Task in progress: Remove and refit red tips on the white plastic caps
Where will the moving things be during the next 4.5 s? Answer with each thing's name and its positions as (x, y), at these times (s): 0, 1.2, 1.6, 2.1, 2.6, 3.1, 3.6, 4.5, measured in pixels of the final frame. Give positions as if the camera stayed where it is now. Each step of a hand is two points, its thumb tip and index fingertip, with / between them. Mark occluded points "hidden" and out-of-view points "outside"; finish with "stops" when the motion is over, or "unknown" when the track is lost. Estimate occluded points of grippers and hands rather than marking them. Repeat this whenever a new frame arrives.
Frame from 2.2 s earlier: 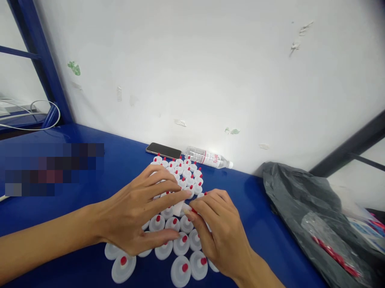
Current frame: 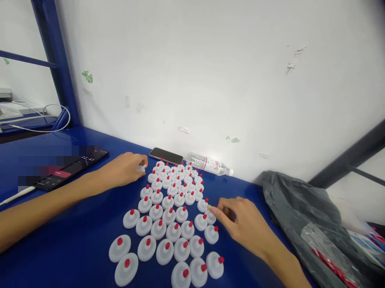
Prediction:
white plastic nozzle cap: (210, 217) (164, 205) (147, 212) (142, 147) (137, 151) (132, 157) (125, 165) (125, 165)
white plastic nozzle cap: (203, 205) (203, 205) (203, 205) (203, 205) (203, 205) (199, 194) (168, 205) (149, 169)
small red tip: hidden hidden hidden (206, 200) (206, 200) (196, 202) (183, 204) hidden
left hand: (146, 173)/(145, 166) (170, 212)/(168, 214) (161, 201)/(144, 224) (152, 145)/(151, 150) (138, 164)/(136, 159) (154, 154)/(153, 157) (170, 208)/(171, 209) (159, 161)/(152, 183)
right hand: (208, 206)/(223, 223) (175, 193)/(185, 214) (191, 192)/(191, 212) (213, 190)/(213, 195) (204, 188)/(217, 203) (205, 188)/(217, 202) (175, 205)/(188, 220) (219, 172)/(219, 187)

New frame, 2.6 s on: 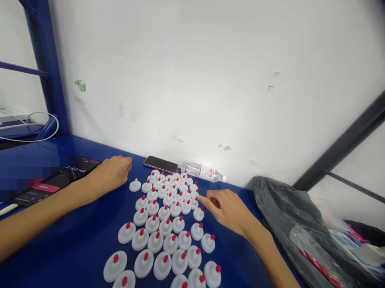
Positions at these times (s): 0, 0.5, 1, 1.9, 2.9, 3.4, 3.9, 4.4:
white plastic nozzle cap: (134, 163) (129, 170) (124, 179) stops
white plastic nozzle cap: (199, 214) (196, 203) (166, 217) (148, 181) (140, 172) (136, 177) stops
small red tip: (202, 208) (193, 211) (180, 215) hidden hidden hidden hidden hidden
left hand: (133, 174)/(131, 169) (151, 165)/(149, 166) (168, 220)/(169, 220) (157, 173)/(150, 195) (147, 169)/(143, 168) (142, 174)/(138, 171) (162, 184)/(162, 181) unknown
right hand: (201, 196)/(213, 211) (201, 197)/(213, 210) (173, 216)/(186, 231) (214, 181)/(215, 195) (209, 192)/(211, 199) (199, 198)/(200, 206) (195, 192)/(205, 209) (203, 195)/(203, 215)

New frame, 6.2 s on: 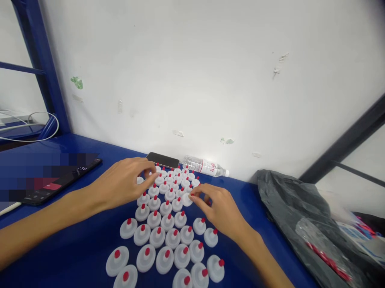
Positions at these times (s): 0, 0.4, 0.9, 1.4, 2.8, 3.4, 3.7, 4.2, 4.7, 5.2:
white plastic nozzle cap: (187, 199) (169, 199) (167, 206) (149, 160) (136, 189) stops
white plastic nozzle cap: (197, 190) (197, 190) (197, 190) (197, 190) (197, 190) (201, 191) (179, 196) (171, 200) (144, 179) (141, 173)
small red tip: (185, 198) (180, 199) hidden hidden hidden hidden hidden hidden (213, 196) (213, 196)
left hand: (156, 177)/(153, 179) (167, 203)/(172, 198) (169, 211)/(171, 208) (158, 158)/(157, 161) (141, 185)/(140, 190) (149, 179)/(146, 185) (171, 203)/(175, 184) (172, 203)/(176, 195) (153, 178)/(147, 189) (152, 170)/(148, 171)
right hand: (191, 196)/(189, 199) (179, 202)/(177, 202) (181, 202)/(180, 210) (209, 194)/(203, 194) (202, 192)/(195, 184) (204, 188)/(198, 188) (189, 194)/(186, 196) (183, 199)/(179, 198) (229, 176)/(220, 175) (211, 192)/(208, 195)

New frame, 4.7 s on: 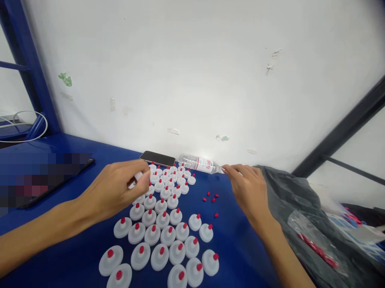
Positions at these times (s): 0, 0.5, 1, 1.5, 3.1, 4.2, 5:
white plastic nozzle cap: (138, 178) (136, 172) (123, 174) (108, 208) stops
white plastic nozzle cap: (185, 189) (185, 189) (185, 189) (186, 190) (141, 174) (113, 182) (110, 184)
white plastic nozzle cap: hidden hidden hidden hidden (179, 192) (182, 198) (162, 199)
left hand: (148, 177)/(142, 188) (147, 169)/(143, 170) (130, 182)/(121, 186) (108, 198)/(113, 200) (147, 170)/(148, 175) (123, 171)/(111, 177) (161, 203)/(171, 193)
right hand: (225, 173)/(215, 172) (208, 189)/(205, 192) (194, 189)/(186, 185) (194, 192)/(184, 186) (212, 183)/(206, 181) (192, 196)/(180, 192) (171, 205)/(173, 210)

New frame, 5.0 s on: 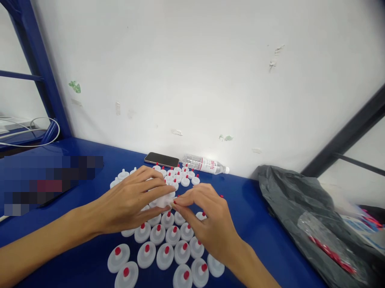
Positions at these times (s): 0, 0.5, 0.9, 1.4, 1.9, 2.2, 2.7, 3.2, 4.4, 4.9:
white plastic nozzle cap: (165, 198) (165, 210) (133, 177) (146, 164) (145, 161) (133, 156) (105, 195) hidden (103, 195) (103, 195)
white plastic nozzle cap: (196, 181) (196, 181) (196, 181) (196, 181) (196, 181) (196, 181) (195, 181) (152, 209) hidden (89, 190)
left hand: (164, 202)/(174, 193) (167, 209)/(163, 209) (149, 172)/(140, 191) (153, 165)/(152, 164) (150, 160)/(152, 159) (136, 154)/(135, 156) (109, 187)/(107, 190) (157, 212)/(158, 192) unknown
right hand: (175, 205)/(176, 209) (185, 198)/(178, 206) (213, 177)/(210, 181) (206, 191)/(197, 188) (204, 195)/(199, 196) (207, 182)/(203, 179) (194, 179)/(197, 171) (161, 194)/(178, 211) (192, 162)/(207, 197) (194, 190)/(200, 194)

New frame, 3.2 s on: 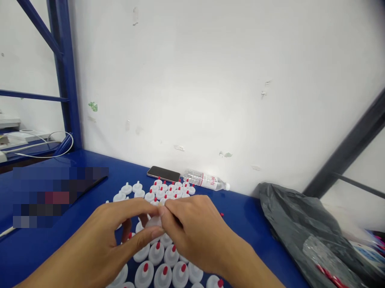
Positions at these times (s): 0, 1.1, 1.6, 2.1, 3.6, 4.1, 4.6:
white plastic nozzle cap: (154, 224) hidden (96, 202) (97, 224) hidden hidden hidden
white plastic nozzle cap: (186, 198) (186, 198) (186, 198) (186, 198) hidden (115, 207) (131, 221)
right hand: (163, 209)/(179, 227) (193, 181)/(206, 213) (194, 207)/(200, 212) (190, 195)/(187, 191) (200, 176)/(193, 182) (197, 204)/(196, 201) (201, 195)/(190, 185)

